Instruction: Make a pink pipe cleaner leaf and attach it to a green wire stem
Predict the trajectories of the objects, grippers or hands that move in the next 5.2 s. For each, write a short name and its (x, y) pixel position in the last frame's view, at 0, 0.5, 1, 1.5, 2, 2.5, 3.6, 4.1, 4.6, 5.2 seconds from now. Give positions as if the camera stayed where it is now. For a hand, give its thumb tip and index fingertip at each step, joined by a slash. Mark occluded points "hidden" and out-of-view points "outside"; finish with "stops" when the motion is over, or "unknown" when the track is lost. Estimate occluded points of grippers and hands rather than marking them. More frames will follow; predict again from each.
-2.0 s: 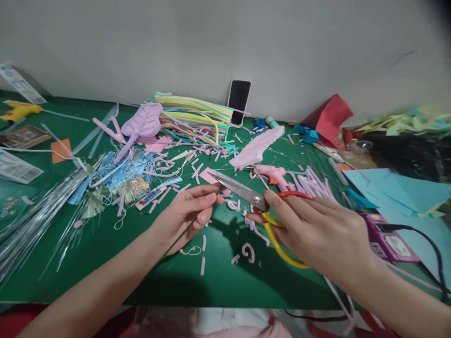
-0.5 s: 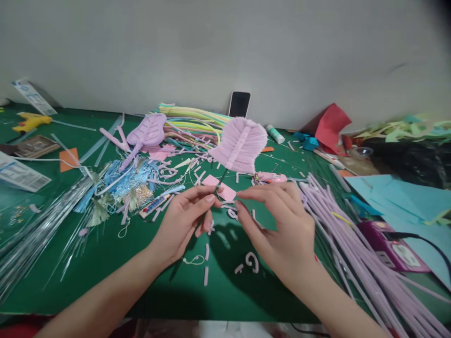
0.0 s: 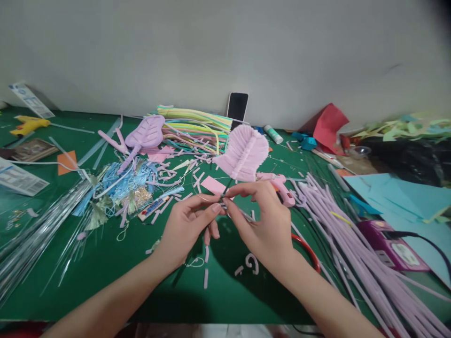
pink pipe cleaner leaf on green wire stem: (242, 156) (238, 162) (238, 171) (240, 173) (242, 174) (245, 173) (249, 170) (253, 173) (279, 173) (288, 181)
thin white wire: hidden hidden hidden hidden hidden hidden hidden hidden (274, 264) (260, 277)
left hand: (224, 204)/(223, 201) (226, 205)/(225, 204) (227, 208)/(225, 211) (229, 209)/(227, 211) (227, 209)/(225, 216) (229, 209)/(225, 213) (228, 208)/(224, 210) (229, 221)/(228, 225) (229, 218)/(223, 227) (233, 224)/(224, 231)
right hand: (232, 200)/(230, 197) (232, 198)/(230, 198) (235, 208)/(232, 213) (229, 210)/(231, 217) (230, 209)/(231, 221) (231, 211)/(233, 224) (235, 200)/(230, 202) (227, 200)/(234, 217) unknown

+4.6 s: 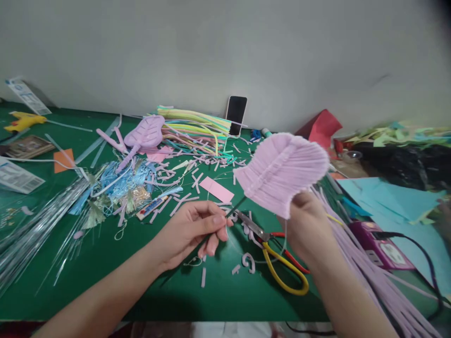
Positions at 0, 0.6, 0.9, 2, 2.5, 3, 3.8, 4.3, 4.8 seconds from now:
pink pipe cleaner leaf on green wire stem: (278, 174) (285, 181) (285, 180) (236, 160) (233, 168) (247, 166) (242, 158) (231, 150) (229, 152)
thin white wire: (271, 260) (259, 272) (258, 265) hidden hidden (214, 201) (207, 195) hidden hidden
left hand: (229, 216)/(223, 225) (233, 222)/(224, 229) (232, 218)/(224, 223) (220, 199)/(221, 203) (226, 209)/(226, 207) (226, 214)/(227, 220) (234, 213)/(231, 222) (230, 210)/(227, 218) (233, 215)/(228, 222)

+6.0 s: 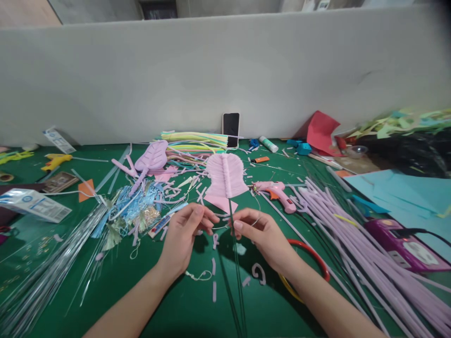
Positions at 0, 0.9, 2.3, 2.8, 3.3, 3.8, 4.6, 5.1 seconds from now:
pink pipe cleaner leaf on green wire stem: (226, 178) (228, 180) (186, 194) (184, 195) (191, 198) (193, 199) (196, 199) (188, 196)
scissors with red and yellow handles: (291, 254) (291, 254) hidden (269, 266) (254, 256) (252, 253) (267, 266) (284, 267)
thin white wire: (221, 226) (227, 216) hidden hidden hidden hidden hidden hidden
left hand: (205, 205)/(212, 218) (220, 212)/(221, 210) (194, 192)/(201, 191) (192, 191)/(196, 187) (199, 195)/(206, 194) (201, 195)/(207, 195) (206, 198)/(210, 201) (197, 194)/(202, 192)
right hand: (233, 223)/(233, 223) (247, 201)/(238, 202) unknown

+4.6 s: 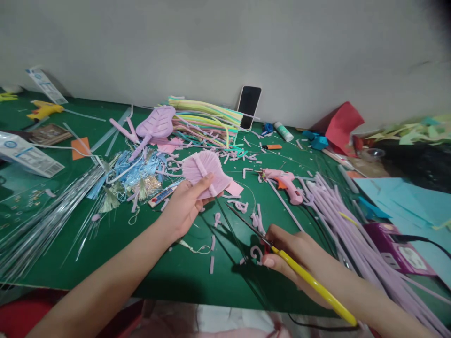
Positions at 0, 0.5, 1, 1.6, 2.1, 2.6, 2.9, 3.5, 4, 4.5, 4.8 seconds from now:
pink pipe cleaner leaf on green wire stem: (205, 174) (196, 168) (192, 163) (187, 159) (189, 161) (190, 161) (192, 161) (183, 156) (213, 173) (218, 181) (222, 184)
scissors with red and yellow handles: (276, 251) (288, 253) (302, 239) (262, 247) (254, 237) (254, 237) (253, 246) (273, 241) (289, 232) stops
left hand: (217, 174)/(220, 178) (207, 169)/(212, 167) (196, 160)/(206, 162) (191, 154)/(208, 154) (197, 158)/(211, 158) (198, 158)/(213, 160) (197, 158)/(213, 158) (189, 152)/(205, 152) (220, 173)/(229, 183) (222, 176)/(231, 184) (205, 164)/(220, 169)
right hand: (257, 254)/(276, 260) (282, 277)/(286, 258) (286, 248)/(280, 233) (249, 253)/(248, 241) (239, 243)/(235, 231) (239, 242)/(239, 234) (237, 249)/(241, 233) (257, 248)/(276, 233) (264, 227)/(257, 221) (224, 238)/(227, 236) (219, 242)/(223, 238)

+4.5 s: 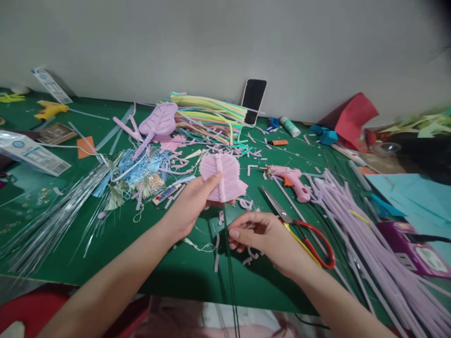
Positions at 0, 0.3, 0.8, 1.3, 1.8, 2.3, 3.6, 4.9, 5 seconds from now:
pink pipe cleaner leaf on green wire stem: (221, 178) (225, 182) (247, 171) (265, 169) (262, 173) (265, 172) (255, 177) (265, 178) (265, 178)
thin white wire: hidden hidden hidden (243, 216) (243, 220) (244, 223) (240, 228) (241, 233) (241, 236)
left hand: (226, 173)/(235, 181) (208, 161)/(223, 166) (207, 164)/(225, 180) (246, 210)/(241, 212) (245, 215)/(240, 216) (247, 219)/(242, 221) (244, 231)/(235, 228) (232, 194)/(239, 204) (233, 196)/(240, 204)
right hand: (227, 237)/(231, 234) (223, 241)/(227, 237) (235, 224)/(241, 223) (247, 219)/(247, 219) (245, 232)/(245, 225) (246, 228)/(248, 226) (241, 238)/(243, 233) (257, 220)/(250, 215) (256, 221)/(250, 216)

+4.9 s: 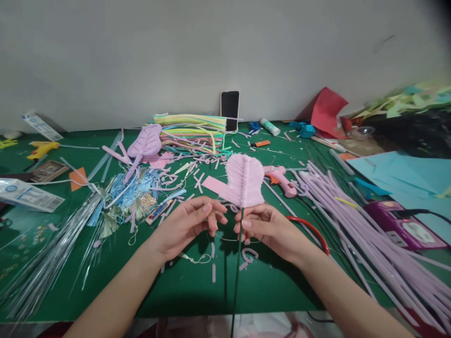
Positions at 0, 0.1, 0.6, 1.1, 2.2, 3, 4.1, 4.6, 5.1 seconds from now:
pink pipe cleaner leaf on green wire stem: (244, 183) (244, 183) (247, 181) (248, 179) (257, 181) (235, 164) (241, 165) (236, 161) (233, 162)
thin white wire: (228, 239) (228, 242) (223, 246) (228, 236) (234, 225) (237, 223) (238, 216) (234, 222) (232, 218)
left hand: (214, 204)/(223, 212) (215, 206)/(224, 212) (212, 215)/(224, 211) (222, 220)/(228, 205) (233, 222)/(229, 226) (223, 211)/(223, 216) (229, 214)/(225, 219) (227, 210)/(225, 217) (228, 210)/(226, 216)
right hand: (241, 225)/(236, 221) (241, 226)/(236, 221) (244, 223)/(239, 219) (246, 220)/(240, 215) (240, 216)/(237, 213) (262, 207)/(249, 204) (262, 223)/(246, 202) (245, 224)/(242, 214) (241, 216)/(236, 215)

